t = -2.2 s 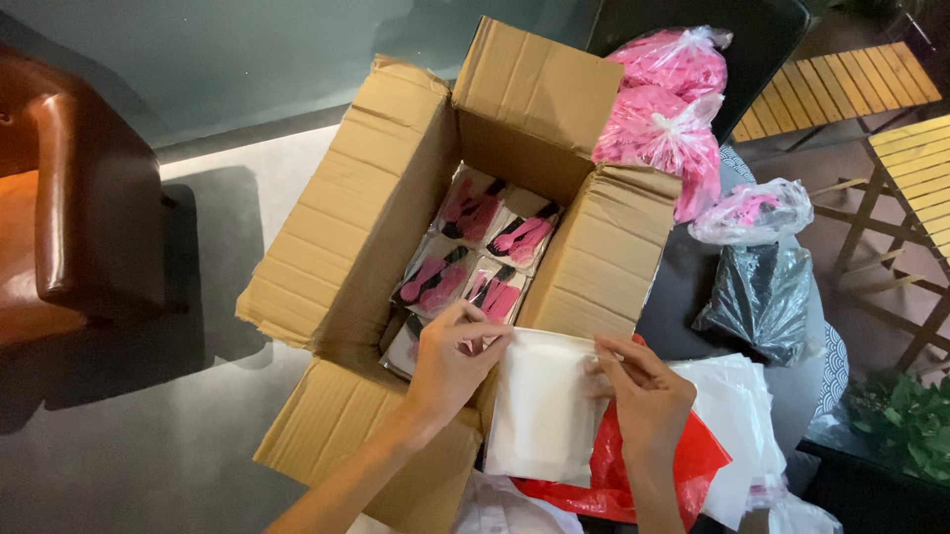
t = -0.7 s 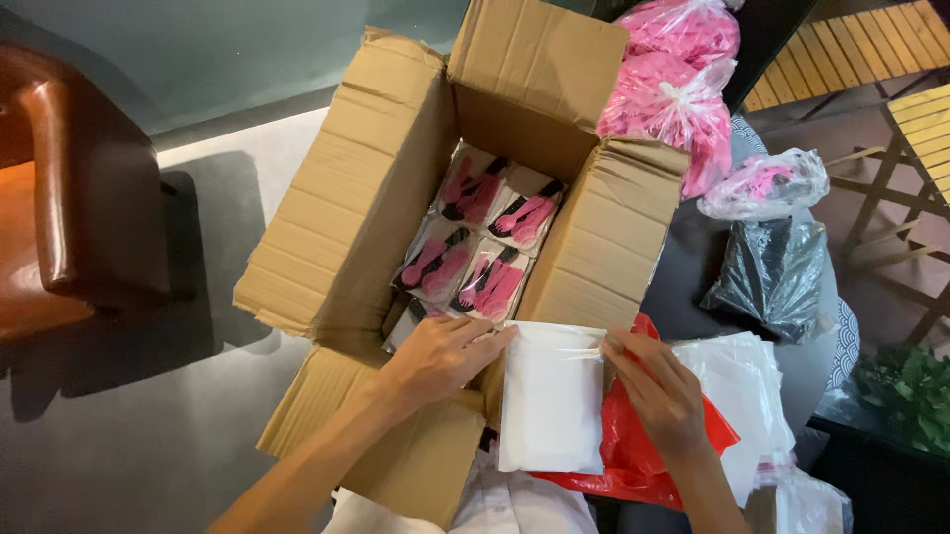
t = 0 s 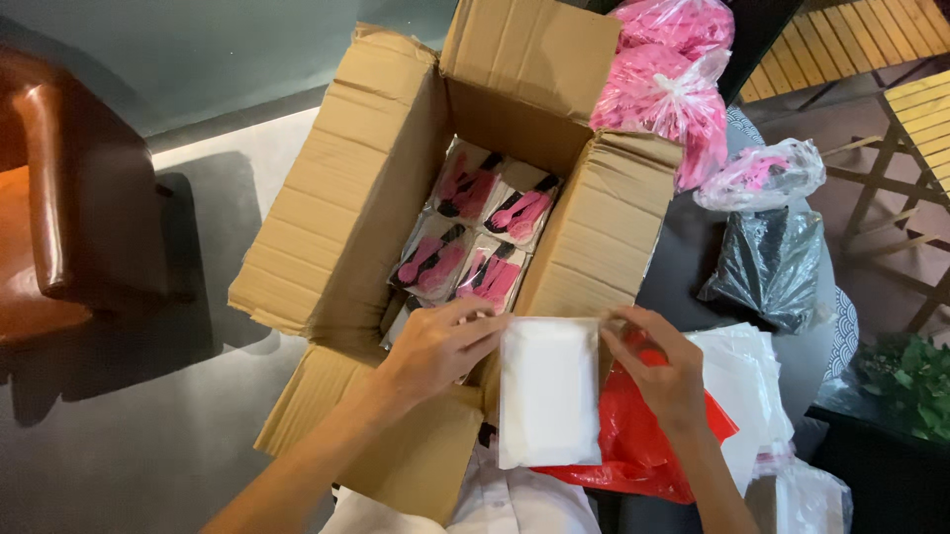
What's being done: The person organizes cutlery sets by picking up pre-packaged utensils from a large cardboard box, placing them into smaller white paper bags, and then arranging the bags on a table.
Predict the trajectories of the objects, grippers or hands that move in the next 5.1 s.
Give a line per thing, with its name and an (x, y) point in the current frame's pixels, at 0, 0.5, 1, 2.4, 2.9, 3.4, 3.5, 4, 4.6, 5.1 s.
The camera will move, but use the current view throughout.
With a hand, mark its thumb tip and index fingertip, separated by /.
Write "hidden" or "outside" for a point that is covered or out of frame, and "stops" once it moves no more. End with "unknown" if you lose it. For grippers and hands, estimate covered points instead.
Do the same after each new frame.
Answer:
clear packet of white paper plates with pink and black cutlery: (549, 392) (551, 392) (552, 391) (561, 398) (567, 401) (571, 405) (571, 406) (569, 406) (588, 450) (672, 525)
left hand: (499, 331)/(503, 329) (501, 324)/(510, 317) (501, 323)/(512, 324) (504, 356)/(517, 344) (507, 361)/(517, 353) (514, 356)/(524, 359) (514, 353)/(523, 360) (512, 352)/(521, 340) (540, 394)/(539, 369) (658, 518)/(673, 510)
right hand: (604, 336)/(606, 314) (591, 327)/(594, 315) (595, 331)/(586, 317) (605, 344)/(586, 335) (608, 341)/(587, 332) (611, 345)/(592, 334) (611, 343)/(596, 331) (613, 344)/(612, 326) (644, 430)/(651, 407) (732, 525)/(733, 502)

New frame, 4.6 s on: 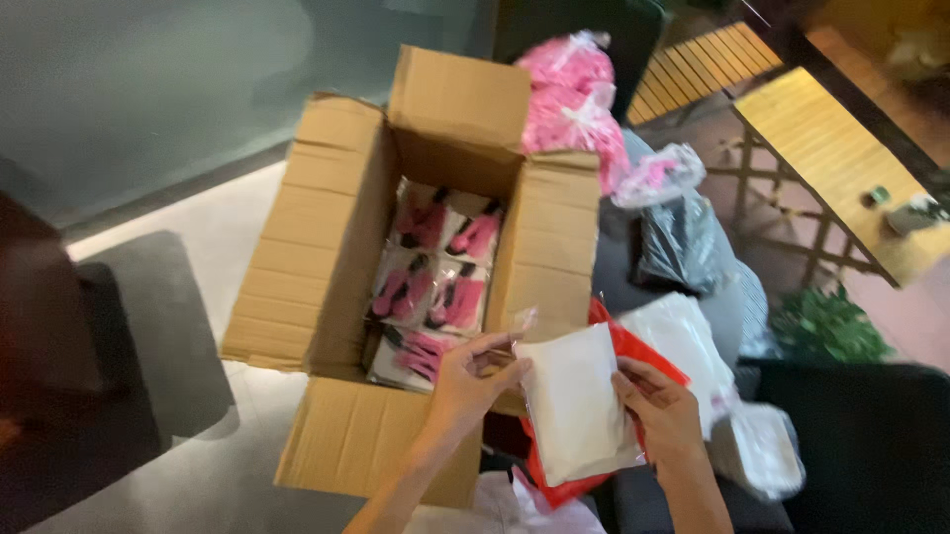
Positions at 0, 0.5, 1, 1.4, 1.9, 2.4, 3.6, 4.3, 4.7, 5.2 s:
clear packet of white paper plates with pink and black cutlery: (574, 403) (653, 444) (677, 402) (670, 371) (673, 365) (673, 359) (677, 360) (676, 357) (673, 361) (667, 364)
left hand: (527, 361)/(522, 343) (641, 432)/(650, 423) (654, 368)/(658, 361) (657, 333)/(649, 326) (652, 325)/(654, 320) (647, 322)/(645, 328) (647, 326)/(648, 328) (645, 323)/(647, 323) (647, 327)/(650, 327) (636, 330)/(640, 328)
right hand: (614, 378)/(616, 361) (697, 436)/(694, 419) (707, 375)/(704, 376) (687, 341)/(686, 336) (689, 333)/(687, 328) (701, 335)/(690, 330) (696, 327)/(691, 323) (704, 333)/(692, 327) (699, 341)/(687, 337) (701, 344)/(683, 337)

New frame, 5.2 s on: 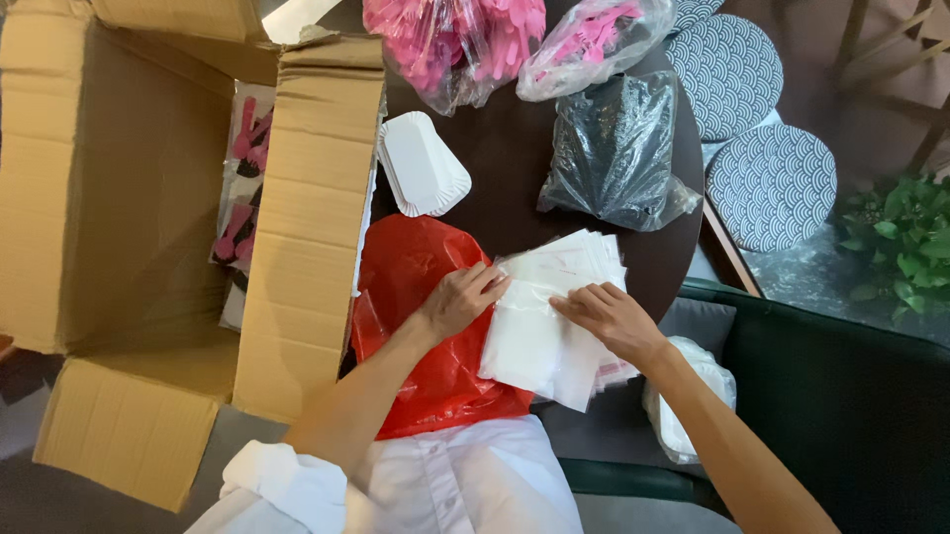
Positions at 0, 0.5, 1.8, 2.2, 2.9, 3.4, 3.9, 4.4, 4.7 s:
clear packet of white paper plates with pink and black cutlery: (524, 335) (528, 335) (521, 333) (462, 406) (506, 355) (510, 342) stops
left hand: (497, 288)/(505, 285) (474, 299)/(490, 267) (469, 317)/(477, 303) (417, 350)/(426, 330) (480, 309)/(484, 305) (487, 302)/(489, 293) (483, 303)/(484, 293) (483, 298)/(481, 290) (479, 288)/(481, 290)
right hand: (575, 312)/(553, 301) (600, 329)/(582, 314) (577, 347)/(577, 340) (545, 406)/(542, 392) (553, 336)/(554, 337) (555, 324)/(557, 320) (551, 323)/(554, 318) (551, 323)/(552, 319) (556, 321)/(567, 315)

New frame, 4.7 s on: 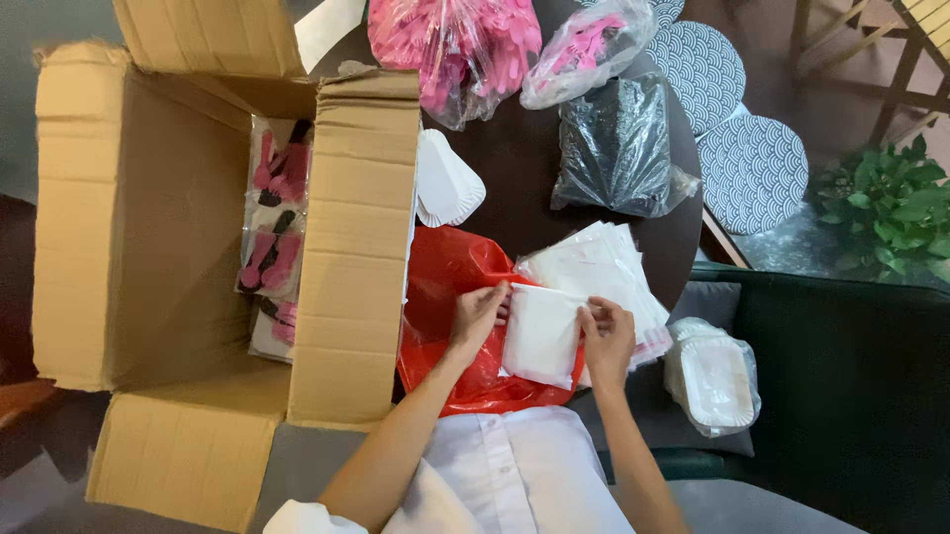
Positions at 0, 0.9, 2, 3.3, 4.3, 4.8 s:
clear packet of white paper plates with pink and black cutlery: (542, 335) (558, 350) (506, 370) (495, 334) (331, 388) (411, 321)
left hand: (508, 287)/(508, 289) (500, 304)/(499, 293) (400, 362)/(428, 357) (392, 474)/(400, 409) (161, 458)/(176, 425) (202, 462)/(179, 420)
right hand: (585, 309)/(595, 302) (621, 322)/(615, 308) (522, 395)/(536, 364) (513, 393)/(539, 347) (277, 450)/(297, 395) (382, 348)/(395, 320)

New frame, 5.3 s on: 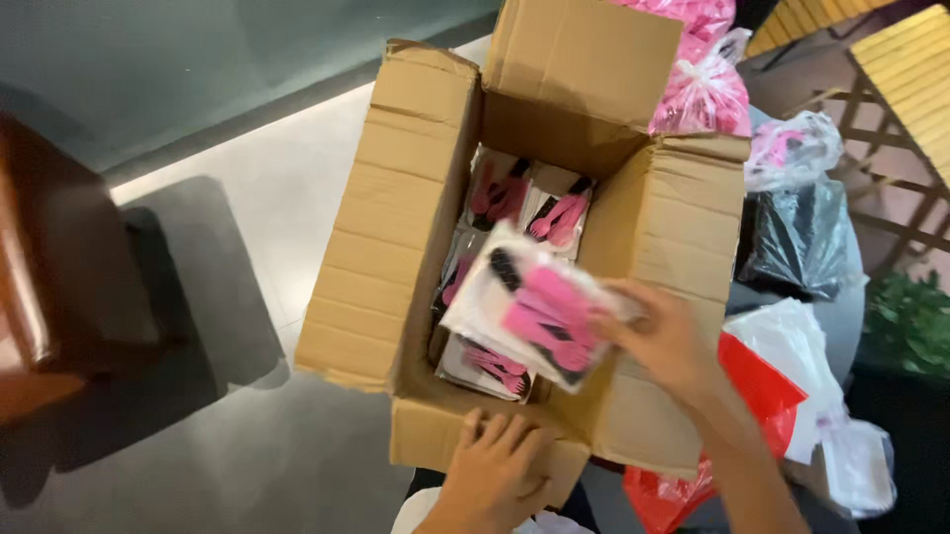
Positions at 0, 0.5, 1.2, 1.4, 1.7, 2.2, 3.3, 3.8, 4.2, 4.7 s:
clear packet of white paper plates with pink and black cutlery: (534, 307) (498, 358) stops
small stack of white rectangular paper plates: (692, 253) (692, 253) (692, 253) (692, 253) (692, 253) (692, 253) (650, 224) stops
left hand: (544, 482)/(551, 432) (541, 479)/(545, 437) (540, 476)/(550, 431) (539, 478)/(548, 432) (544, 479)/(539, 431) (634, 430)/(578, 359) (667, 387)/(622, 342) (675, 386)/(627, 346) (665, 397)/(626, 347) (669, 399)/(626, 348)
right hand: (589, 322)/(590, 290) (515, 350)/(518, 326) (492, 338)/(489, 323) (482, 336)/(477, 317) (664, 400)/(652, 380) (815, 430)/(802, 417) (644, 258)/(668, 208) (657, 240)/(669, 204) (647, 246)/(662, 208) (641, 252)/(659, 208)

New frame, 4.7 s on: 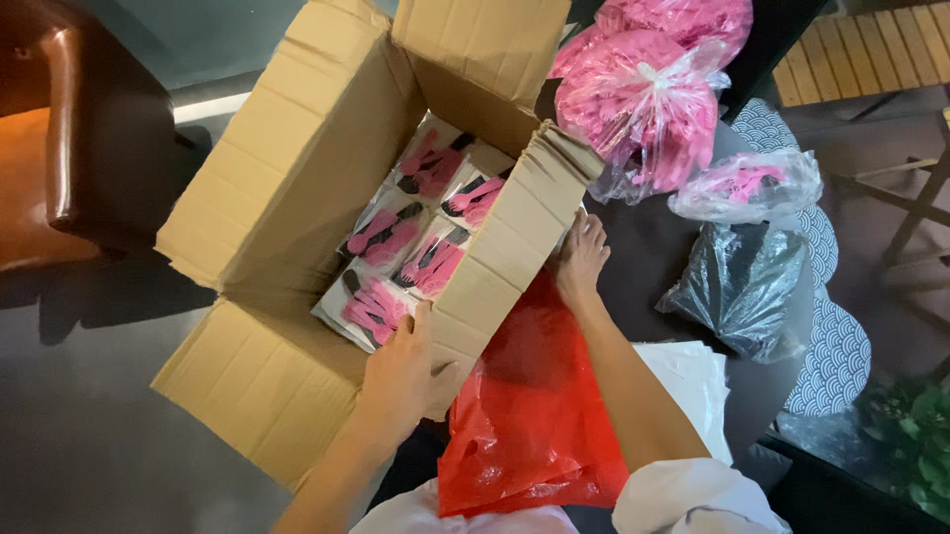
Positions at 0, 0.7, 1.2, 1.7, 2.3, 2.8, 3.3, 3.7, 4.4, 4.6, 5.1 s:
small stack of white rectangular paper plates: (574, 225) (620, 265) (580, 443) (536, 522) outside outside outside outside (559, 531) (564, 532) outside
left hand: (455, 373)/(430, 312) (462, 374)/(428, 301) (539, 397)/(547, 360) (566, 476)/(575, 391) (558, 531)/(573, 419) (569, 507)/(599, 408) (567, 517)/(593, 402) outside/(624, 414) (585, 495)/(611, 384) (591, 492)/(611, 384) (588, 503)/(609, 393)
right hand: (555, 252)/(581, 211) (596, 282)/(637, 259) (626, 421)/(591, 400) (590, 506)/(620, 479) (556, 531)/(570, 496) (590, 532)/(595, 511) (563, 519)/(589, 480) (596, 525)/(620, 510) (575, 506)/(611, 473) (591, 515)/(616, 483) (605, 520)/(655, 497)

